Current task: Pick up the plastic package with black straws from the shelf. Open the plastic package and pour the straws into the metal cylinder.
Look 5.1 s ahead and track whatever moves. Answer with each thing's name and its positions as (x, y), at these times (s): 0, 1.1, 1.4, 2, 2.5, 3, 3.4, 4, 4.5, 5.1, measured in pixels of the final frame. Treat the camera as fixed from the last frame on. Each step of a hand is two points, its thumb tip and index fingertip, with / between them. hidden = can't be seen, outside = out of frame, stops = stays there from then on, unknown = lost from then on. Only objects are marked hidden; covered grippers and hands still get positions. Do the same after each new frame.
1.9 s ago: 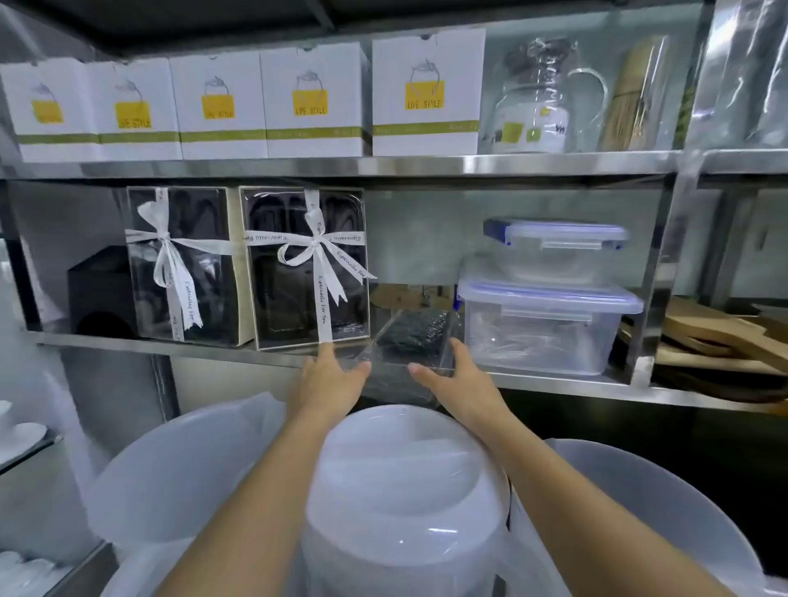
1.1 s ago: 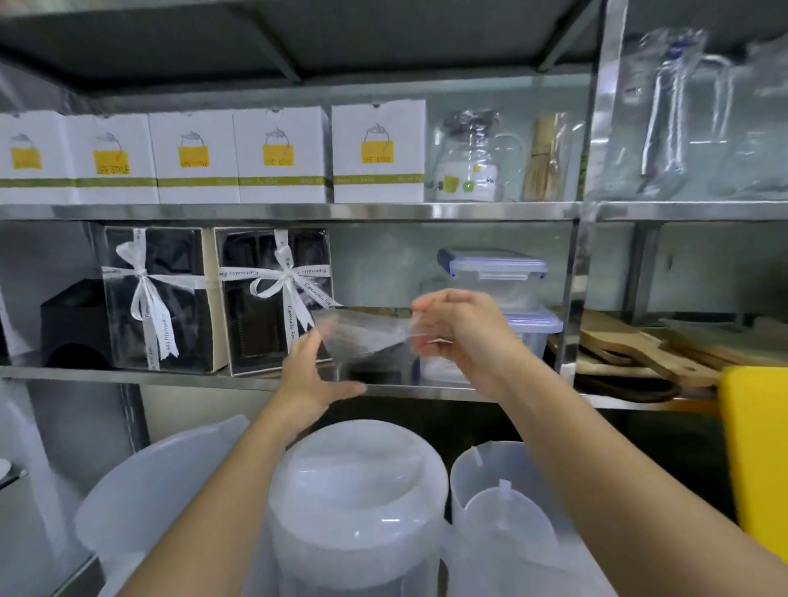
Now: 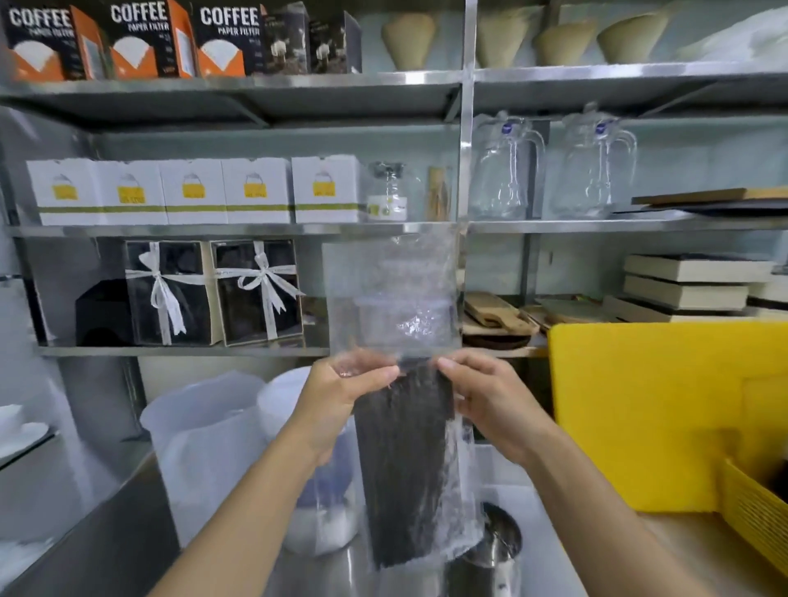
clear plastic package: (404, 394) (532, 566) (540, 573) (517, 578) (477, 557) (495, 546) (535, 525) (505, 505) (542, 486) (560, 471)
bunch of black straws: (406, 462) outside outside outside outside outside outside outside outside (579, 574)
left hand: (398, 374)/(397, 368) (571, 579)/(528, 518) (516, 537)/(507, 557) (491, 513)/(462, 493) (464, 541)/(477, 539) (513, 489)/(484, 474) (538, 574)/(555, 417) (486, 436)/(490, 456) (485, 412)/(386, 309) (431, 404)/(432, 402)
right hand: (435, 362)/(423, 372) (506, 519)/(538, 530) (535, 532)/(554, 536) (567, 489)/(597, 515) (539, 512)/(548, 512) (525, 556)/(514, 564) (582, 523)/(584, 532) outside/(622, 477) (694, 520)/(660, 500) (673, 485)/(675, 489)

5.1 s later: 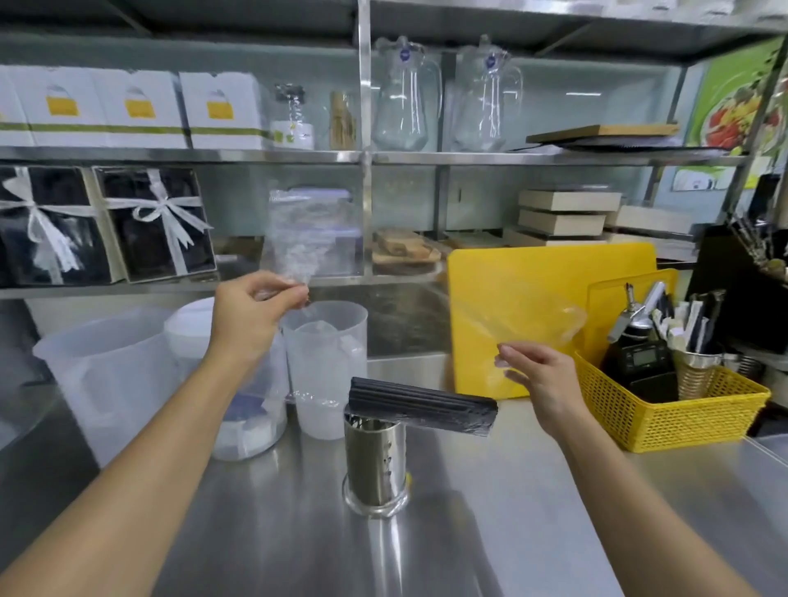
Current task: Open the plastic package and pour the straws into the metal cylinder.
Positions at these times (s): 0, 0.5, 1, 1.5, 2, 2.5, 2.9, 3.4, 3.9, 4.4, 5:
clear plastic package: (412, 338) (445, 325) (476, 330) (463, 329) (489, 333) (486, 339) (483, 337) (456, 324) (391, 320) (358, 324) (344, 301)
bunch of black straws: (421, 406) (489, 397) (521, 393) (510, 387) (508, 403) (482, 406) (491, 405) (478, 387) (436, 367) (409, 367) (377, 398)
left hand: (309, 294)/(307, 289) (346, 309)/(346, 305) (372, 328)/(367, 306) (387, 311)/(359, 234) (507, 273)/(500, 283) (502, 278)/(490, 292) (491, 279)/(479, 291) (438, 277)/(434, 287) (336, 298)/(339, 306) (294, 328)/(299, 332) (280, 301)/(285, 308)
right hand: (497, 345)/(498, 347) (558, 326)/(557, 324) (568, 315)/(568, 314) (547, 308)/(547, 308) (565, 331)/(566, 332) (567, 379)/(564, 376) (577, 362)/(569, 365) (544, 329)/(542, 331) (450, 275)/(452, 279) (424, 252)/(424, 257) (429, 246)/(426, 250)

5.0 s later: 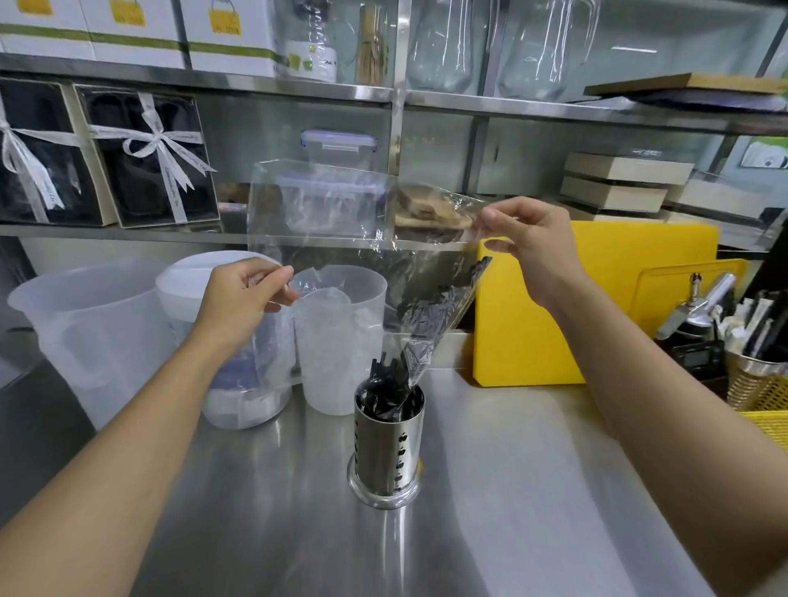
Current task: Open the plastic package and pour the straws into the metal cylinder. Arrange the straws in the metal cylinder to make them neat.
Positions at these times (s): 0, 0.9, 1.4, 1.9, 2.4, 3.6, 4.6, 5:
clear plastic package: (369, 277) (349, 258) (356, 246) (420, 258) (533, 492) (529, 531) stops
left hand: (289, 267)/(294, 277) (251, 254)/(257, 258) (247, 236)/(251, 235) (331, 215)/(329, 219) (480, 421)/(481, 438) (412, 431)/(415, 433) (402, 393)/(365, 341) (394, 390)/(377, 367)
right hand: (480, 214)/(477, 218) (455, 217)/(452, 220) (463, 210)/(457, 215) (559, 180)/(561, 189) (650, 408)/(649, 418) (498, 427)/(498, 422) (395, 405)/(385, 373) (389, 381)/(390, 377)

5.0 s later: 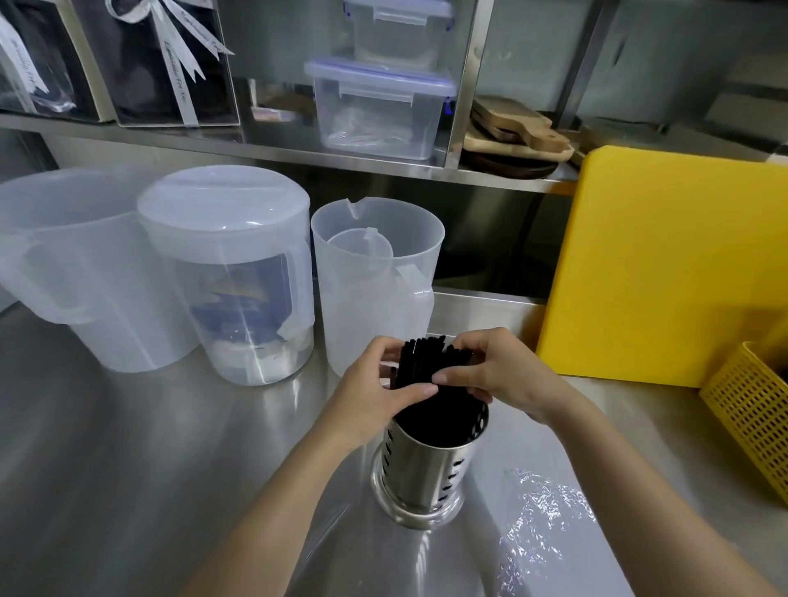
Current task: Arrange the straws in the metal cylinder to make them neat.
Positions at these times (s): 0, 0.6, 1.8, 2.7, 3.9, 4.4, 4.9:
bunch of black straws: (437, 388) (440, 395) (439, 398) (453, 394) (459, 398) stops
single black straw: hidden hidden hidden hidden (429, 356) (426, 334) (452, 343)
left hand: (438, 386)/(417, 349) (423, 371)/(419, 373) (428, 366)/(422, 381) (306, 233)/(327, 236) (436, 357)/(432, 342) (430, 300)/(433, 302) (390, 300)/(393, 298)
right hand: (432, 373)/(434, 365) (444, 352)/(443, 338) (403, 357)/(395, 343) (458, 314)/(437, 306) (444, 354)/(455, 366) (472, 326)/(470, 328) (454, 361)/(436, 321)

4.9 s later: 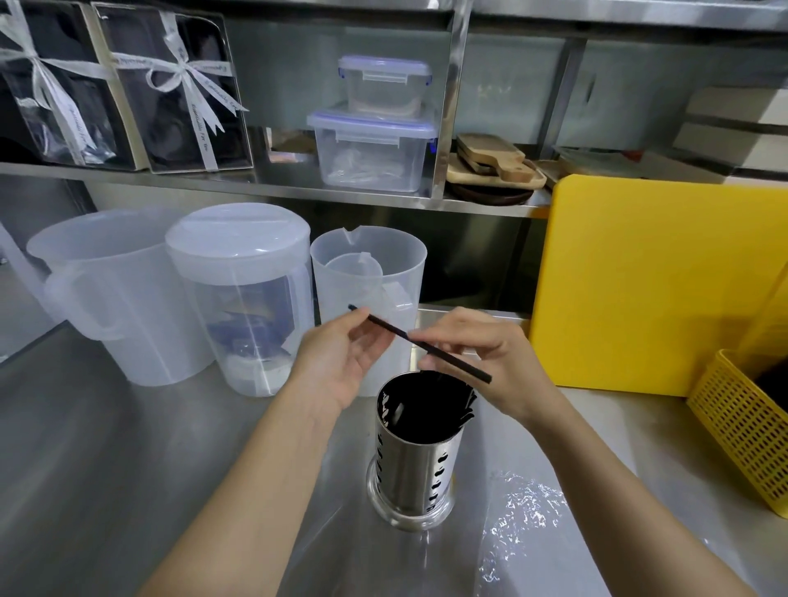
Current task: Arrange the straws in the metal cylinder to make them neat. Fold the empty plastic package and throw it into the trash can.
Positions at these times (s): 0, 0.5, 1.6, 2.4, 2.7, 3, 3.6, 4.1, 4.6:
clear plastic package: (564, 542) (564, 542) (564, 542) outside outside outside outside outside outside
single black straw: (420, 343) (465, 337) hidden hidden hidden hidden hidden hidden hidden
left hand: (372, 311)/(374, 309) (379, 343)/(375, 356) (556, 596)/(523, 540) outside outside/(474, 595) outside outside outside outside
right hand: (414, 354)/(401, 323) (447, 325)/(449, 341) (609, 527)/(621, 488) outside outside outside outside outside outside

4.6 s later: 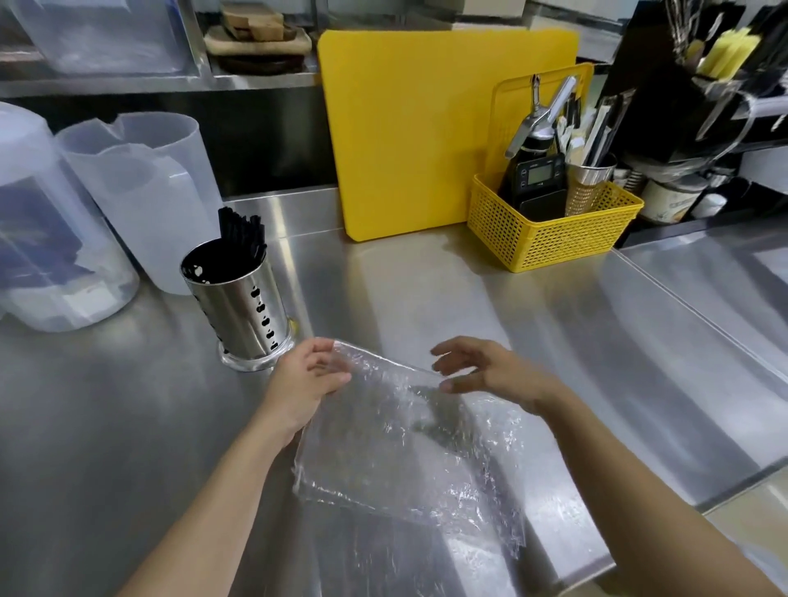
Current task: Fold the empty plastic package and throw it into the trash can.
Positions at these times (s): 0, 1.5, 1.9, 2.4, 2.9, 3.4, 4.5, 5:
clear plastic package: (412, 443) (346, 416) (322, 434) (287, 470) (283, 453) (284, 448) (289, 421) (385, 437)
left hand: (348, 379)/(342, 349) (312, 383)/(313, 396) (280, 385)/(285, 376) (272, 420)/(285, 380) (275, 413)/(249, 363) (264, 422)/(264, 427) (274, 420)/(258, 430) (353, 426)/(343, 435)
right hand: (440, 390)/(431, 360) (423, 386)/(430, 395) (418, 401)/(407, 388) (427, 415)/(403, 412) (376, 433)/(375, 424) (384, 421)/(378, 405) (371, 414)/(379, 414) (457, 429)/(466, 437)

